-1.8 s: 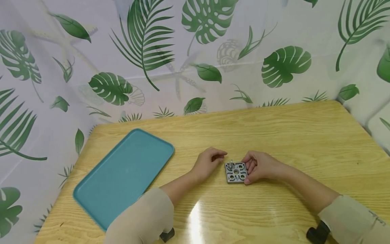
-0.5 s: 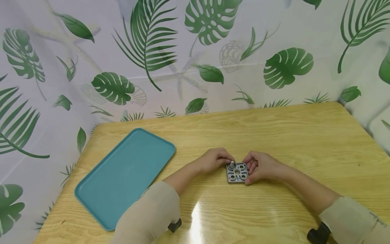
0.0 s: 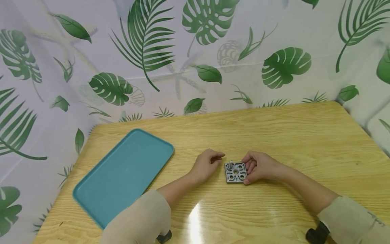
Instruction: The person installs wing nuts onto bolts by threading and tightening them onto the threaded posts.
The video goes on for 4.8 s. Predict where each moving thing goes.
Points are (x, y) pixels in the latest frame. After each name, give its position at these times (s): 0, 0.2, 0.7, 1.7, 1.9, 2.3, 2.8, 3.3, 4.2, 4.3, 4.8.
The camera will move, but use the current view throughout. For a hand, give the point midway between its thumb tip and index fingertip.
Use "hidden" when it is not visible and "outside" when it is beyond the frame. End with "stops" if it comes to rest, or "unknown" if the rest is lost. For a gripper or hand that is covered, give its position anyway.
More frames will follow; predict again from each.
left hand: (227, 155) (230, 163) (232, 162) (230, 155) (229, 161) (233, 165) (232, 160) (234, 159) (234, 163) (235, 163) (232, 160)

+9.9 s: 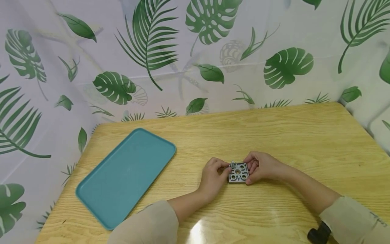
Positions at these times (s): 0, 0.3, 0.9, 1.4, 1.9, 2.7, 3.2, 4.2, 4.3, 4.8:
left hand: (235, 163) (234, 160) (235, 155) (235, 164) (232, 162) (230, 158) (235, 164) (237, 158) (235, 156) (235, 164)

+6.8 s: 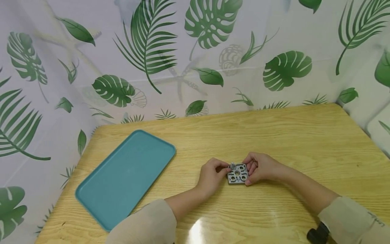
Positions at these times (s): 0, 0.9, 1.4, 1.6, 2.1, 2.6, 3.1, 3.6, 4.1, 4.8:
left hand: (233, 163) (232, 157) (233, 165) (232, 164) (236, 160) (231, 161) (233, 162) (235, 160) (235, 159) (223, 154)

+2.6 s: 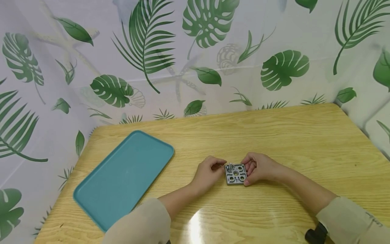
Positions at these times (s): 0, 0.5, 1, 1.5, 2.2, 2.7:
left hand: (229, 161) (231, 161) (233, 160) (234, 159) (221, 153) (212, 160)
right hand: (246, 169) (245, 169) (245, 169) (246, 169) (248, 164) (263, 156)

